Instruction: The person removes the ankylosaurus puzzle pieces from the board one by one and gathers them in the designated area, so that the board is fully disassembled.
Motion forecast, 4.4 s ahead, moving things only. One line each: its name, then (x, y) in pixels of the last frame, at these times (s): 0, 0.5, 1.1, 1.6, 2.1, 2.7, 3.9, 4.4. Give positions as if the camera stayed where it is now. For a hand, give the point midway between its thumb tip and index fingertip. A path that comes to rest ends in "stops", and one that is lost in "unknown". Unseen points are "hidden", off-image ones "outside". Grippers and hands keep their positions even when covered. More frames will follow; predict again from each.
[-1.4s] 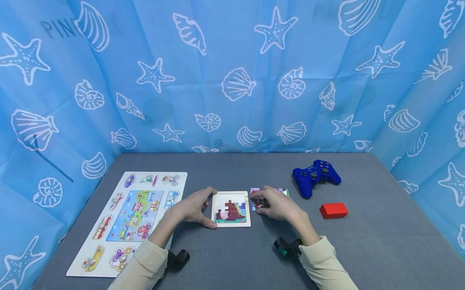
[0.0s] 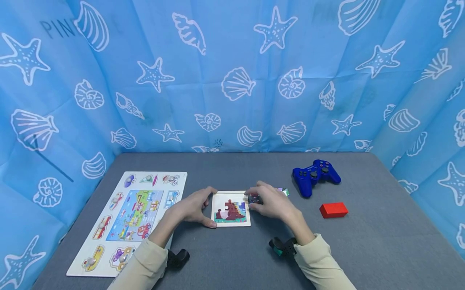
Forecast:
right hand: (252, 201) (237, 205) (232, 211) (230, 210) (230, 210) (230, 209) (232, 206) (236, 205)

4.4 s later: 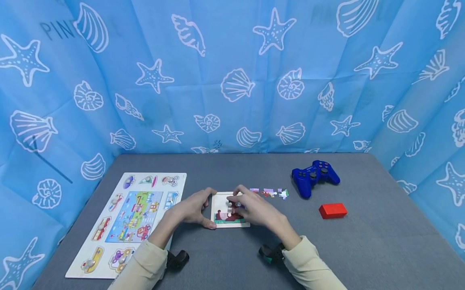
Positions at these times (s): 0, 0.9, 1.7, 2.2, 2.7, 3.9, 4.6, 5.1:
dark red dinosaur body puzzle piece: (235, 205) (259, 201) (270, 205) (270, 205) (270, 205) hidden hidden hidden
right hand: (235, 205) (259, 204) (273, 206) (274, 207) (274, 207) (257, 208) (240, 209) (241, 210)

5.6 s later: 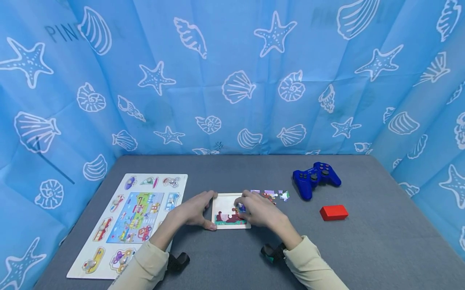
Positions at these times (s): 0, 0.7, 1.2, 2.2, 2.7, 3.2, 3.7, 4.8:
purple and brown puzzle piece: (241, 208) (240, 207) (240, 207) (248, 207) (260, 207) (275, 205) (285, 206) (286, 206)
right hand: (242, 212) (241, 212) (242, 211) (250, 210) (261, 209) (276, 208) (285, 209) (288, 209)

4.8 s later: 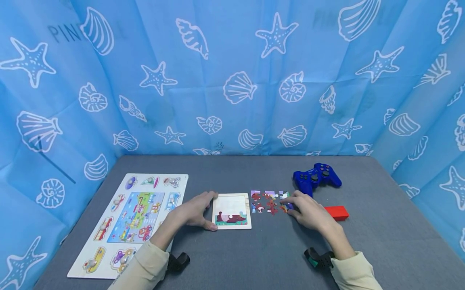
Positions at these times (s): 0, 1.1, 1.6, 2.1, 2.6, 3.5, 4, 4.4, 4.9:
right hand: (289, 209) (273, 203) (259, 204) (241, 207) (225, 215) (222, 223) stops

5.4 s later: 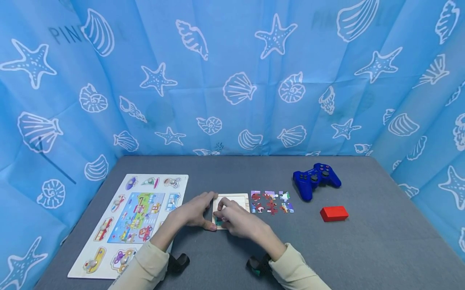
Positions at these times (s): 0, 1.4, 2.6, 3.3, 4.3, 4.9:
green corner puzzle piece with dinosaur tail: (219, 220) (256, 216) (259, 222) stops
right hand: (225, 225) (257, 217) (260, 223) (257, 222) (233, 224) (233, 227)

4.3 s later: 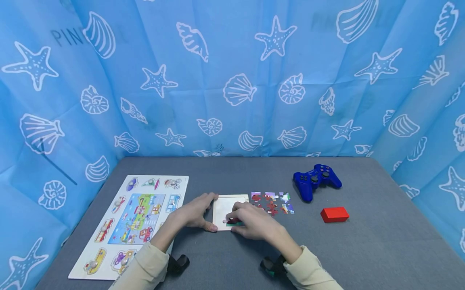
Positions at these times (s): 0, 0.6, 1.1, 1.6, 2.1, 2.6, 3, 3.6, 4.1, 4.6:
red and green puzzle piece with dinosaur legs: (230, 222) (230, 222) (231, 221) (231, 221) (232, 221) (232, 220) (243, 221) (268, 219) (275, 220) (276, 221)
right hand: (233, 225) (233, 228) (233, 225) (232, 223) (232, 225) (233, 223) (244, 223) (268, 220) (274, 222) (275, 224)

